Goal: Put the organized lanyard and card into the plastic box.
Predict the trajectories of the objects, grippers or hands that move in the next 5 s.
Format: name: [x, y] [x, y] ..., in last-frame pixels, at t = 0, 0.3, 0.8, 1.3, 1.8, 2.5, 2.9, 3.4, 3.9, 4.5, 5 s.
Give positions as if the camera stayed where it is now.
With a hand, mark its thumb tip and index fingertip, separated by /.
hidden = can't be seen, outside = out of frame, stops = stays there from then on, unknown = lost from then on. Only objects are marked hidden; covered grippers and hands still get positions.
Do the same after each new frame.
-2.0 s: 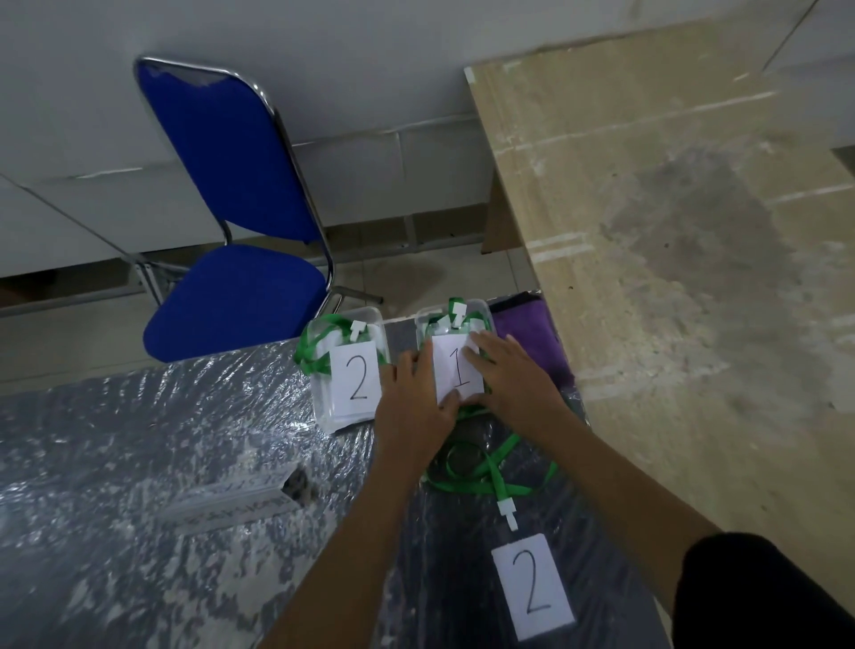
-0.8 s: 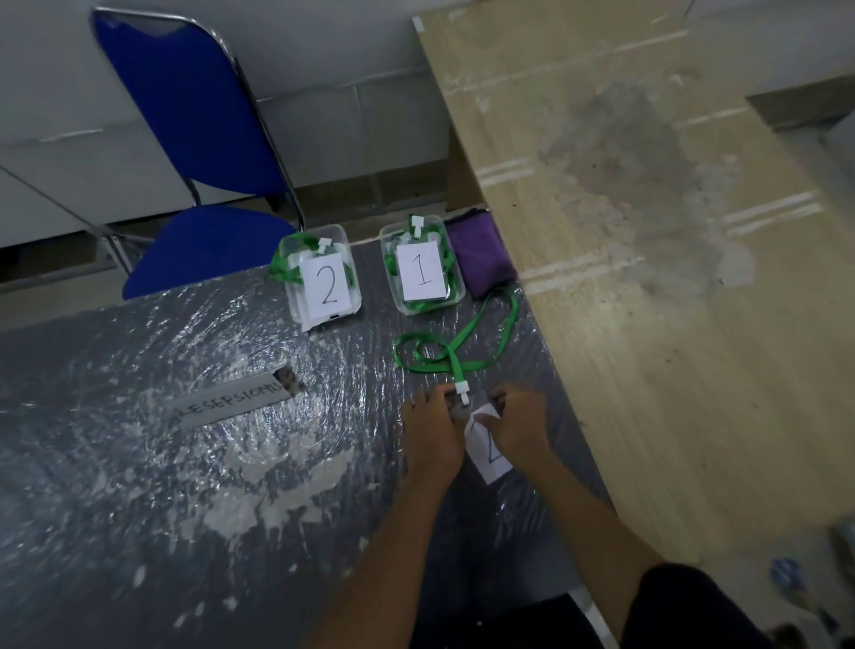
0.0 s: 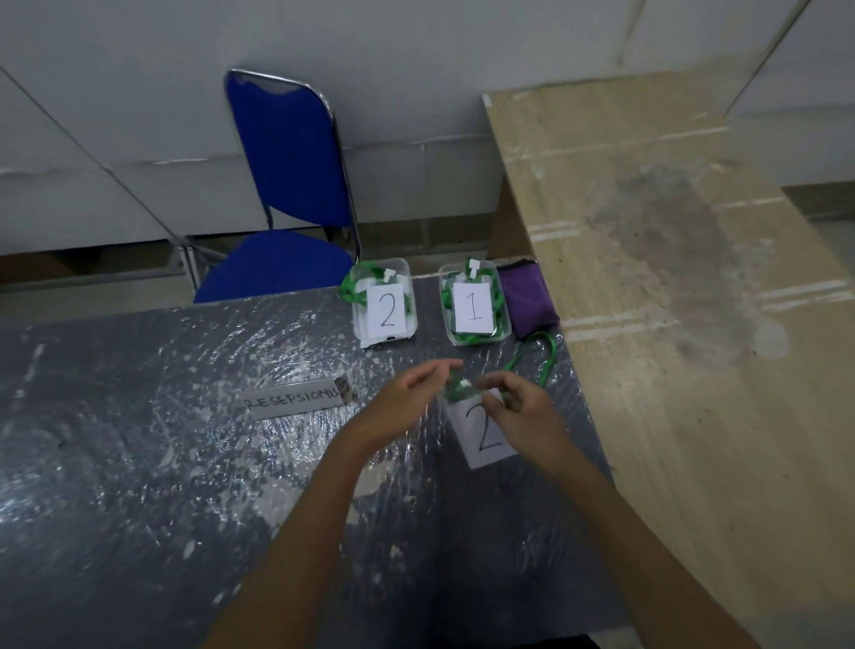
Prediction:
number 2 card with green lanyard: [480, 427] [468, 420] [464, 421] [442, 368] [426, 325] [419, 289] [399, 354] [389, 294] [384, 279] [385, 311] [384, 311]
left hand: [445, 362]/[464, 361] [444, 348]/[467, 355] [421, 279]/[438, 255] [383, 208]/[399, 185] [422, 247]/[432, 246] [412, 235]/[411, 208] [385, 292]/[390, 268] [381, 248]/[380, 235] [379, 240]/[376, 241] [388, 281]/[375, 278] [381, 291]/[365, 270]
right hand: [482, 395]/[474, 388] [469, 383]/[461, 378] [466, 387]/[454, 352] [448, 322]/[428, 293] [437, 278]/[431, 252] [454, 324]/[412, 380] [422, 293]/[399, 320] [394, 251]/[380, 270] [379, 260]/[375, 266] [380, 301]/[391, 284] [393, 293]/[402, 272]

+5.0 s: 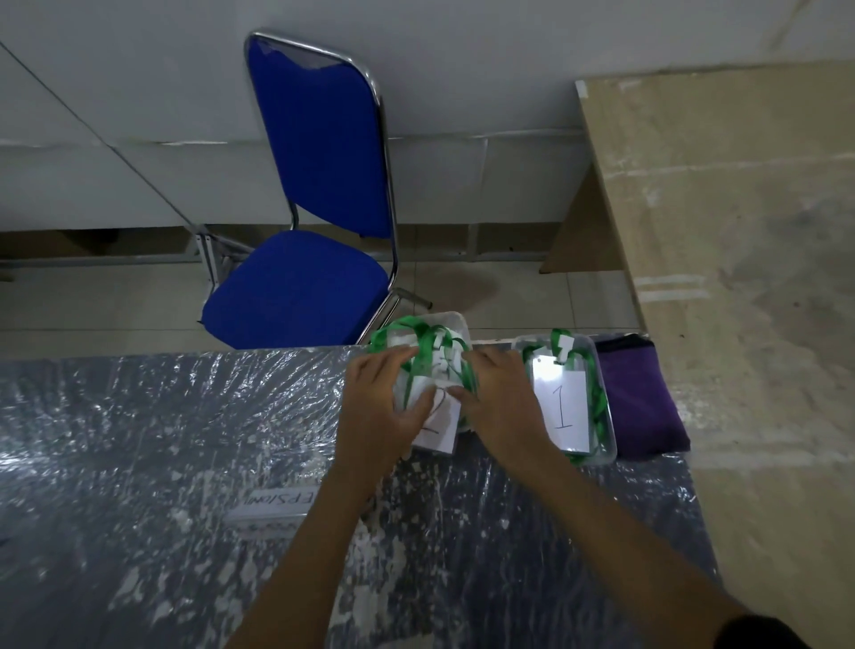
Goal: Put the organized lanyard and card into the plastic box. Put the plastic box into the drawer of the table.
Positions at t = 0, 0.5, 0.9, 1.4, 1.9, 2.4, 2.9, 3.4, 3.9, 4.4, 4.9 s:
number 2 card with green lanyard: [436, 412] [432, 394] [442, 426] [447, 433] stops
clear plastic box of number 2 cards: [427, 375] [425, 378] [434, 406] [438, 414] stops
left hand: [433, 383]/[412, 347] [441, 417]/[408, 375] [438, 427]/[411, 399] [403, 386]/[402, 380] [427, 397]/[431, 378] [420, 404]/[423, 363] [438, 436]/[413, 386] [424, 471]/[412, 443] [444, 559]/[432, 510] outside outside
right hand: [449, 384]/[463, 349] [473, 390]/[462, 384] [486, 432]/[481, 417] [488, 443]/[474, 389] [490, 445]/[471, 378] [478, 440]/[467, 392] [508, 464]/[501, 421] [516, 515]/[498, 464] [499, 600]/[493, 541] outside outside

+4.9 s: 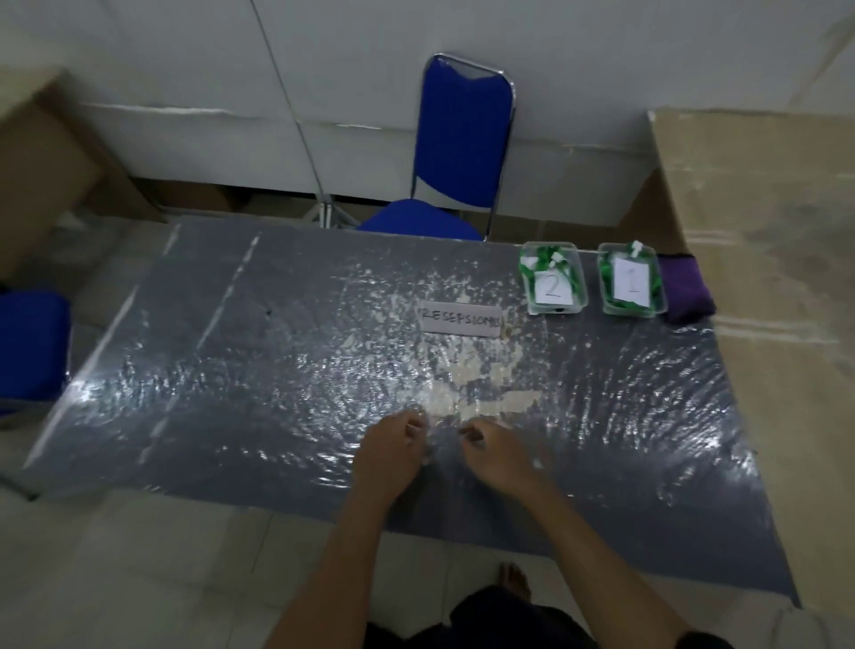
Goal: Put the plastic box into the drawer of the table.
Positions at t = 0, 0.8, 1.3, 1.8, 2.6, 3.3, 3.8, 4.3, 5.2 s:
left hand: [417, 434]/[422, 429] [186, 397]/[201, 378] [124, 352]/[145, 329] [85, 298]/[115, 275] [183, 215]/[210, 200] [254, 156]/[278, 154] [296, 143]/[319, 144] [332, 155]/[350, 165] [268, 234]/[272, 246]
right hand: [466, 436]/[458, 434] [219, 410]/[231, 401] [131, 371]/[157, 361] [61, 325]/[95, 324] [173, 228]/[202, 234] [244, 176]/[266, 185] [280, 169]/[296, 183] [307, 163]/[313, 181] [250, 220]/[259, 226]

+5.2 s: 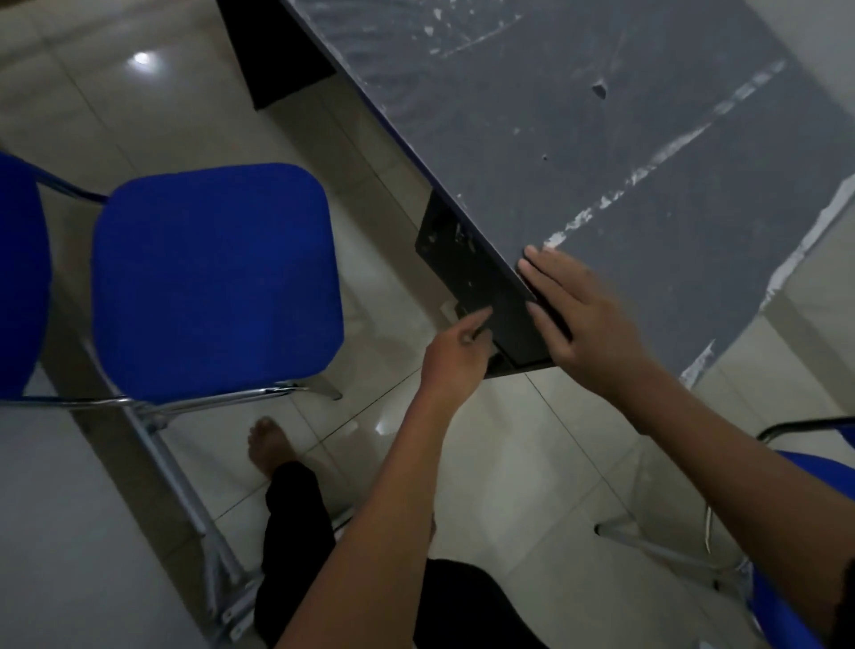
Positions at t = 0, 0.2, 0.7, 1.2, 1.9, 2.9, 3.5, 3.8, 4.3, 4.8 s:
black table drawer: [474, 281] [474, 281] [475, 275] [470, 266] [473, 279] [465, 296] [452, 305] [439, 312] [442, 316] [454, 335]
left hand: [487, 330]/[492, 307] [509, 293]/[514, 281] [502, 278]/[533, 276] [512, 264]/[522, 263] [512, 272]/[521, 270] [444, 298]/[470, 304] [433, 306]/[456, 314] [422, 319]/[441, 323] [418, 323]/[420, 320] [258, 220]/[243, 163]
right hand: [533, 303]/[530, 259] [532, 307]/[540, 259] [530, 308]/[539, 260] [529, 304]/[538, 261] [528, 306]/[539, 260] [529, 306]/[537, 261] [532, 305]/[538, 261] [531, 304]/[537, 263] [533, 304]/[539, 261] [332, 188]/[346, 137]

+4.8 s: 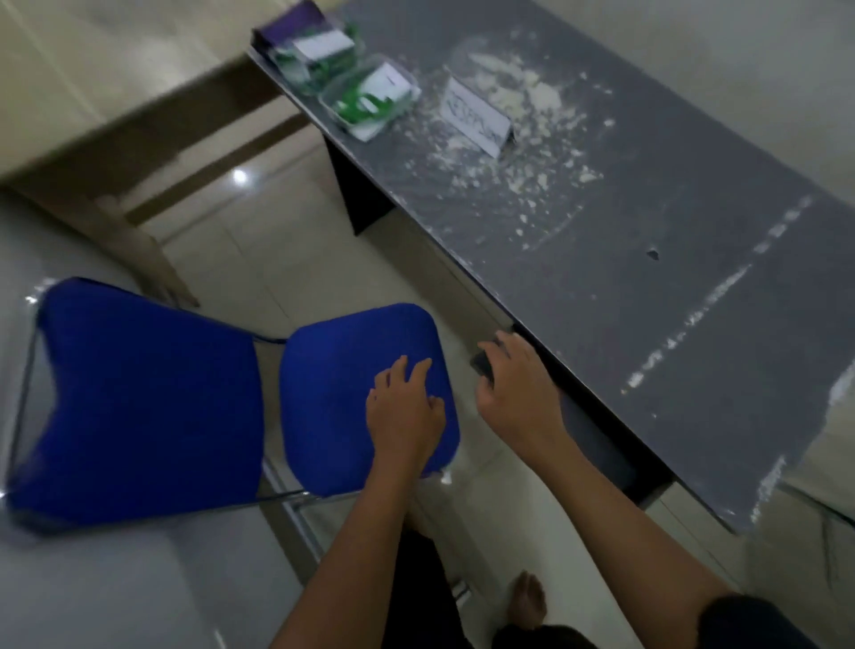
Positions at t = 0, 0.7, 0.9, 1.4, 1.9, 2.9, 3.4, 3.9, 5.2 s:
number 2 card with green lanyard: [383, 87] [383, 87] [383, 87] [383, 87] [389, 106] [704, 331] [711, 346] [724, 349] [718, 351]
clear plastic box of number 2 cards: [370, 96] [370, 96] [370, 96] [369, 96] [378, 122] [683, 347] [689, 362] [701, 364] [697, 364]
clear plastic box of number 1 cards: [318, 55] [318, 55] [318, 55] [319, 53] [316, 67] [574, 284] [593, 323] [583, 334] [572, 451]
black table drawer: [588, 426] [588, 426] [588, 426] [588, 426] [588, 426] [588, 426] [588, 426] [588, 426] [537, 402]
left hand: [435, 392]/[420, 353] [292, 173]/[287, 160] [283, 116]/[277, 105] [298, 71]/[290, 74] [294, 99]/[294, 101] [560, 329]/[547, 334] [587, 371]/[570, 370] [571, 383]/[561, 377] [585, 496]/[527, 442]
right hand: [487, 378]/[489, 339] [373, 165]/[387, 161] [377, 115]/[397, 120] [363, 104]/[373, 118] [391, 138]/[391, 139] [704, 381]/[704, 385] [713, 395]/[713, 395] [702, 418]/[715, 418] [624, 516]/[623, 513]

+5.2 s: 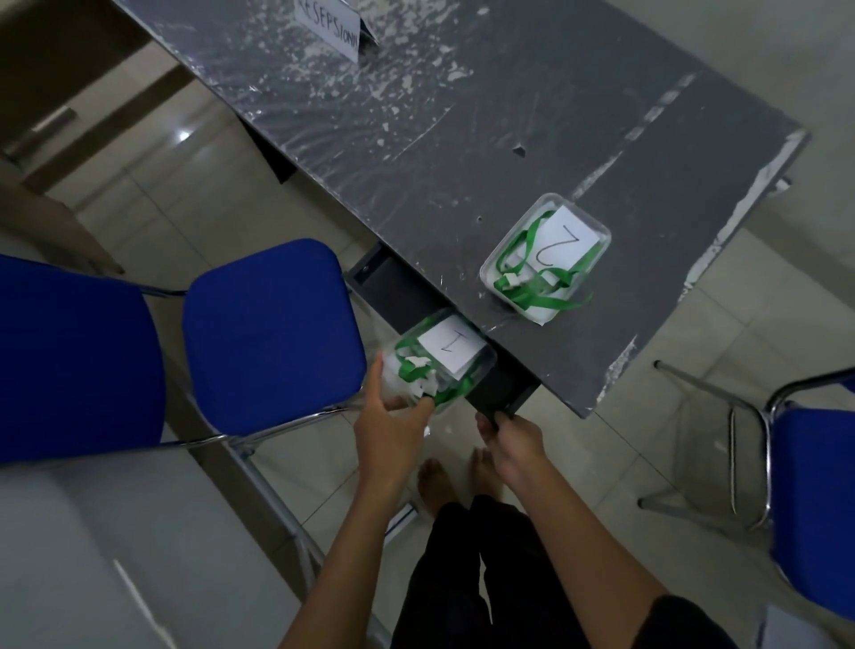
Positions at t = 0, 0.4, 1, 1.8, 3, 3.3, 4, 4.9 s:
number 2 card with green lanyard: [561, 241] [561, 241] [561, 241] [561, 241] [388, 296] [385, 306] hidden hidden
clear plastic box of number 2 cards: [545, 258] [545, 258] [545, 258] [545, 258] [376, 317] [380, 327] [408, 300] [414, 300]
clear plastic box of number 1 cards: [437, 361] [472, 367] [491, 368] stops
black table drawer: [421, 321] [434, 327] [437, 330] [431, 328] [431, 328] [431, 328] [427, 320] [433, 325]
left hand: [429, 397]/[376, 353] [476, 379]/[431, 354] [477, 369]/[474, 376] [486, 295]/[478, 285] [326, 336]/[329, 327] [332, 326]/[346, 324] [374, 291]/[372, 295] [398, 344]/[415, 346]
right hand: [493, 417]/[487, 414] [493, 418]/[489, 415] [494, 422]/[484, 411] [520, 407]/[507, 408] [382, 362]/[383, 354] [388, 368]/[385, 359] [422, 360]/[428, 346] [456, 391]/[446, 368]

